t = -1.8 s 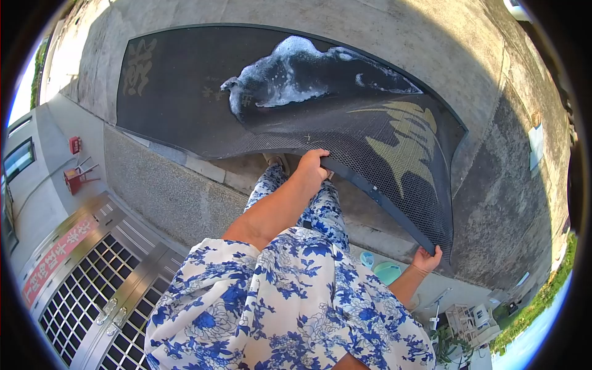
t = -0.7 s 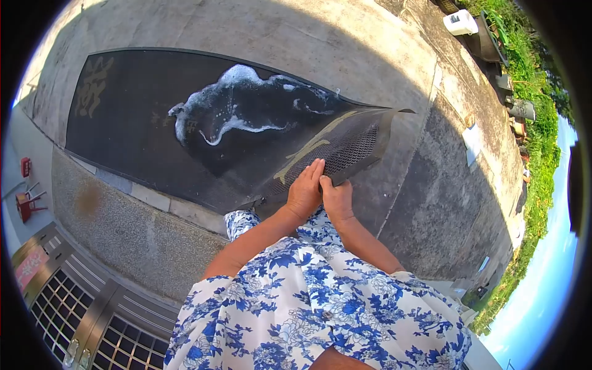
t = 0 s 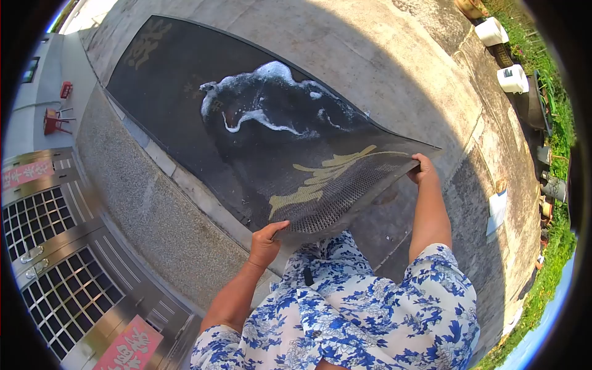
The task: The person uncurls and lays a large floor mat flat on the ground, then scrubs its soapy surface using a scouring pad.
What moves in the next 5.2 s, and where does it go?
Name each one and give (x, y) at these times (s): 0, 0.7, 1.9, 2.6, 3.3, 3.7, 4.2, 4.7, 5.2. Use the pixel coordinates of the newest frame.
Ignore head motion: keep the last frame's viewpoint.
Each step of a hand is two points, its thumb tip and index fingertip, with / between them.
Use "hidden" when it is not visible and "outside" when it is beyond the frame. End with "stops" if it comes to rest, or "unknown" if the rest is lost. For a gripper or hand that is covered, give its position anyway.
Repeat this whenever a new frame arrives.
large black floor mat with gold characters: (236, 116) (244, 121) (250, 89) (269, 69) (232, 114) (232, 107) (250, 88) (242, 114) (243, 135)
left hand: (279, 232)/(286, 220) (285, 277)/(257, 275) (308, 235)/(308, 224) (269, 264)/(265, 260) (263, 270)/(258, 260) (312, 212)/(313, 204) (316, 225)/(316, 218) (322, 256)/(322, 254) (317, 238)/(317, 238)
right hand: (412, 151)/(408, 152) (335, 195)/(338, 191) (427, 134)/(424, 135) (409, 101)/(409, 110) (420, 72)/(419, 73) (441, 115)/(439, 113) (426, 122)/(423, 122) (415, 129)/(413, 130) (406, 133)/(405, 133)

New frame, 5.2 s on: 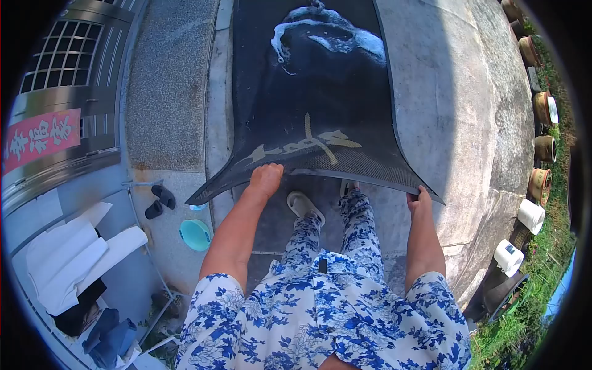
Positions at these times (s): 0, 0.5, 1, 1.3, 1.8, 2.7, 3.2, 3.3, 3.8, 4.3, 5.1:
large black floor mat with gold characters: (313, 44) (312, 56) (313, 43) (315, 40) (309, 57) (315, 37) outside outside outside (296, 1) outside
left hand: (276, 173)/(277, 174) (283, 177)/(285, 177) (290, 162)/(292, 161) (290, 163)/(291, 165) (290, 164)/(292, 165) (295, 207)/(299, 206) (79, 175)/(72, 144) (50, 178)/(38, 149) (113, 183)/(110, 165) (145, 195)/(150, 176) (147, 92)/(139, 75)
right hand: (420, 184)/(419, 183) (406, 185)/(404, 185) (398, 192)/(393, 194) (390, 189)/(386, 193) (382, 190)/(375, 195) (423, 200)/(420, 196) (520, 193)/(521, 190) (530, 193)/(529, 189) (493, 187)/(491, 192) (471, 186)/(467, 193) (455, 42)/(452, 46)

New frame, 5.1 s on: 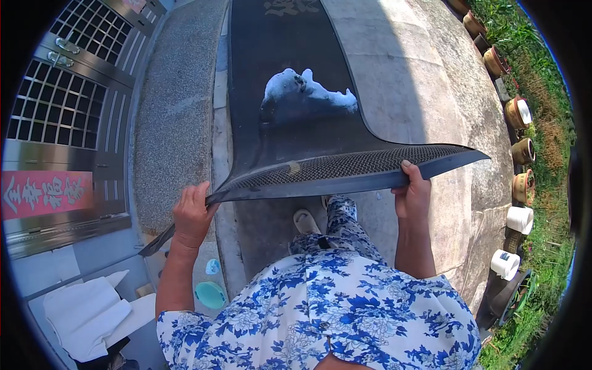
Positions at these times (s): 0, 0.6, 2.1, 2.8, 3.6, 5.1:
large black floor mat with gold characters: (296, 109) (306, 12) (337, 86) (299, 107) (282, 120) (282, 115)
left hand: (214, 198)/(209, 186) (171, 3)/outside (272, 224)/(271, 222) (266, 239)/(270, 235) (263, 254)/(264, 252) (251, 219)/(248, 220)
right hand: (406, 161)/(405, 163) (462, 0)/outside (410, 204)/(409, 207) (385, 215)/(385, 218) (373, 248)/(373, 250) (378, 228)/(377, 231)

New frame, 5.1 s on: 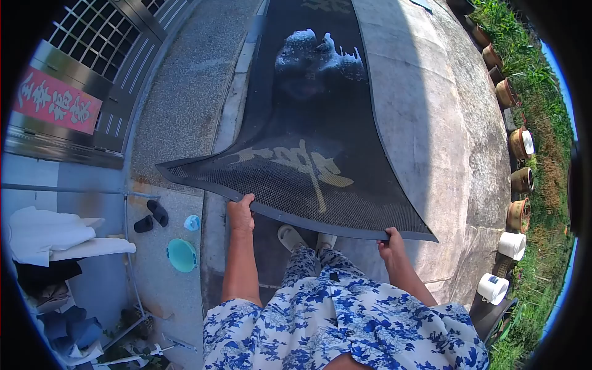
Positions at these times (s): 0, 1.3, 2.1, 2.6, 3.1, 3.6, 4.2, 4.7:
large black floor mat with gold characters: (310, 81) (308, 103) (316, 117) (299, 128) (312, 98) stops
left hand: (251, 194)/(247, 195) (260, 215)/(258, 217) (306, 217)/(304, 219) (306, 217)/(305, 219) (247, 250)/(243, 245) (219, 349)/(219, 347) (209, 321)/(204, 314) (223, 300)/(216, 293)
right hand: (387, 228)/(386, 231) (369, 229)/(367, 233) (363, 241)/(360, 243) (390, 314)/(388, 318) (359, 336)/(360, 336) (370, 338)/(369, 335) outside (363, 360)/(360, 361)

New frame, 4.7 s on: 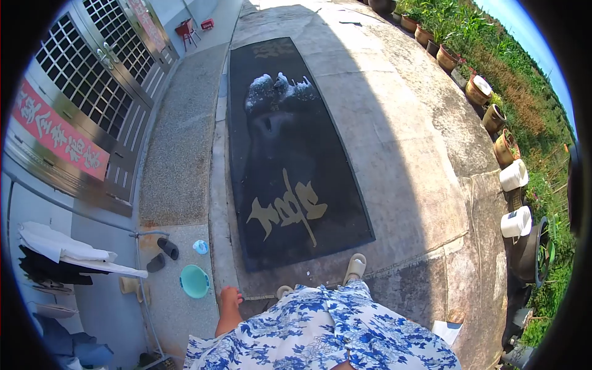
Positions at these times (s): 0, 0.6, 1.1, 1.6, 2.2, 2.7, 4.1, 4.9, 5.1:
left hand: (233, 287)/(227, 284) (270, 289)/(257, 286) (263, 279)/(255, 277) (299, 226)/(287, 229) (334, 199)/(327, 206) (330, 98)/(321, 104) (354, 76)/(354, 81) (333, 97)/(333, 104) (320, 93)/(320, 100)
right hand: (401, 319)/(399, 323) (440, 255)/(438, 257) (426, 275)/(423, 280) (440, 244)/(438, 249) (441, 137)/(440, 140) (426, 94)/(427, 97) (333, 53)/(329, 56) (302, 74)/(296, 72) (283, 90)/(276, 85)

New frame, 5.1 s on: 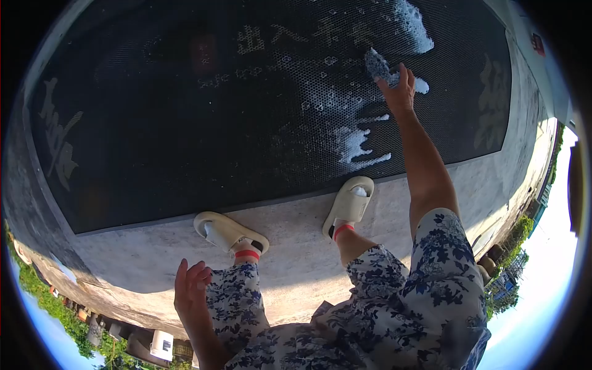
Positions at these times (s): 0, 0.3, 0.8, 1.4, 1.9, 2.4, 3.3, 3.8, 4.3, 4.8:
small blue-gray scouring pad: (376, 65) (361, 55) (370, 31) (338, 2) (269, 17) (203, 79) (183, 12) (149, 120) (177, 117) (202, 128)
left hand: (199, 279)/(185, 259) (172, 304)/(158, 269) (158, 283)/(141, 260) (159, 280)/(142, 259) (173, 316)/(155, 295) (179, 328)/(163, 307) (171, 333)/(167, 314) (174, 339)/(166, 319) (176, 336)/(165, 316) (169, 335)/(161, 313)
right hand: (375, 81)/(400, 66) (356, 61)/(362, 51) (369, 38)/(368, 28) (330, 14)/(327, 4) (277, 22)/(269, 11) (215, 77)/(203, 79) (184, 19)/(184, 7) (159, 112)/(150, 117) (190, 110)/(183, 112) (218, 123)/(210, 126)

